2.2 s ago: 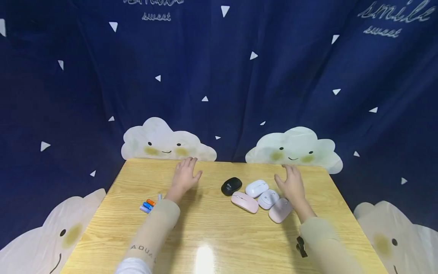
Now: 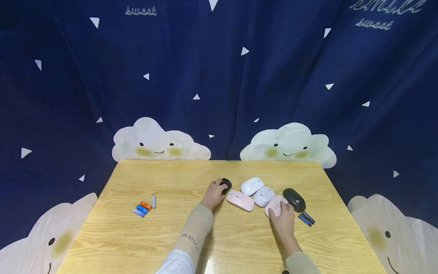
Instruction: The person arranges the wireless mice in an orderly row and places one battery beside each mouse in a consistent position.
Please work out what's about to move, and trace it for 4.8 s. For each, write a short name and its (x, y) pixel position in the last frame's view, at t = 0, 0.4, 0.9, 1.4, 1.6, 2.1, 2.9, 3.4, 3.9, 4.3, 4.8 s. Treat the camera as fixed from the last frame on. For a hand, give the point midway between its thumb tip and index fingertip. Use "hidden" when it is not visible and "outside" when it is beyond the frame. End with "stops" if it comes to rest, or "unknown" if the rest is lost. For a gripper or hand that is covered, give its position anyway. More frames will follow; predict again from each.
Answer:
black wireless mouse: (223, 186) (221, 188) (218, 187) (199, 184) (189, 187) (177, 195) (172, 199) stops
left hand: (228, 191) (226, 191) (224, 188) (206, 186) (196, 189) (184, 195) (180, 198) (180, 198) (199, 190) (231, 194) (248, 199)

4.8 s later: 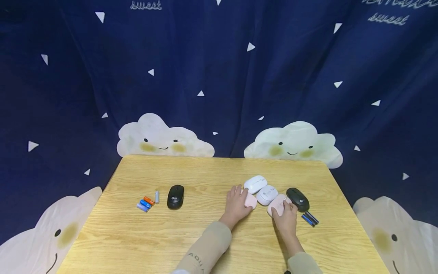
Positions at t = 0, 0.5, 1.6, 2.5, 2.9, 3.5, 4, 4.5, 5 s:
pink wireless mouse: (244, 198) (244, 198) (235, 199) (229, 196) (216, 191) (205, 194) (205, 195) stops
left hand: (251, 198) (253, 203) (241, 197) (235, 194) (225, 189) (213, 192) (212, 192) (214, 190) (242, 186)

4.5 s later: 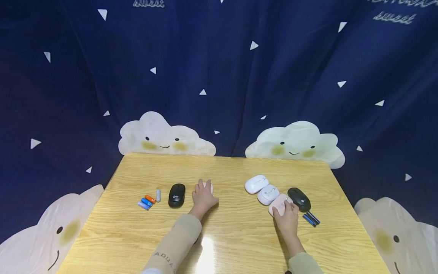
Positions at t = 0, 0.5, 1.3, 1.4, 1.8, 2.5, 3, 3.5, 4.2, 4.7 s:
white wireless mouse: (257, 184) (257, 184) (258, 184) (257, 184) (257, 184) (252, 187) (251, 187) (249, 191) (238, 192) (238, 195)
left hand: (216, 189) (244, 186) (255, 191) (255, 191) (255, 191) (253, 192) (254, 192) (253, 195) (243, 196) (243, 198)

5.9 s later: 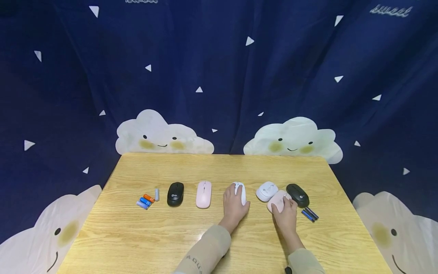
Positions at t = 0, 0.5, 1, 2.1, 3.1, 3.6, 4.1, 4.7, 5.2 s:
white wireless mouse: (267, 192) (267, 192) (268, 192) (262, 195) (252, 190) (207, 199) (173, 217) (169, 227) (168, 228)
left hand: (247, 193) (262, 192) (270, 197) (266, 198) (255, 193) (212, 203) (178, 221) (174, 228) (174, 229)

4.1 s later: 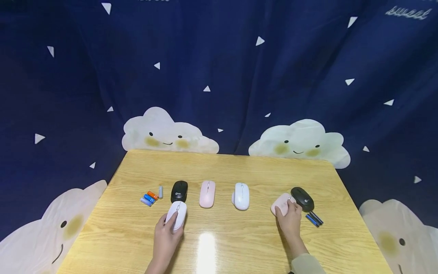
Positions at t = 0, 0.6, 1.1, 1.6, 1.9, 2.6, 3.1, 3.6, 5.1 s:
white wireless mouse: (177, 215) (172, 225) stops
pink wireless mouse: (283, 204) (283, 204) (283, 204) (283, 204) (282, 203) (281, 204) (257, 200) (222, 214) (201, 229)
left hand: (181, 219) (177, 227) stops
right hand: (285, 204) (285, 204) (285, 204) (284, 204) (286, 202) (284, 202) (261, 197) (225, 211) (203, 226)

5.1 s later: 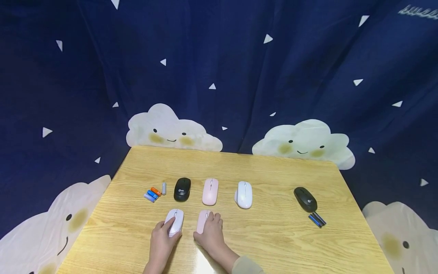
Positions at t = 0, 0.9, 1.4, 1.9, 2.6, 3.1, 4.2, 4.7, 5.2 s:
black wireless mouse: (305, 199) (305, 199) (305, 199) (305, 199) (304, 198) (304, 189) (252, 214) (242, 226) (242, 229)
right hand: (206, 224) (222, 201) (280, 180) (303, 191) (303, 194) (303, 186) (254, 206) (243, 217) (242, 221)

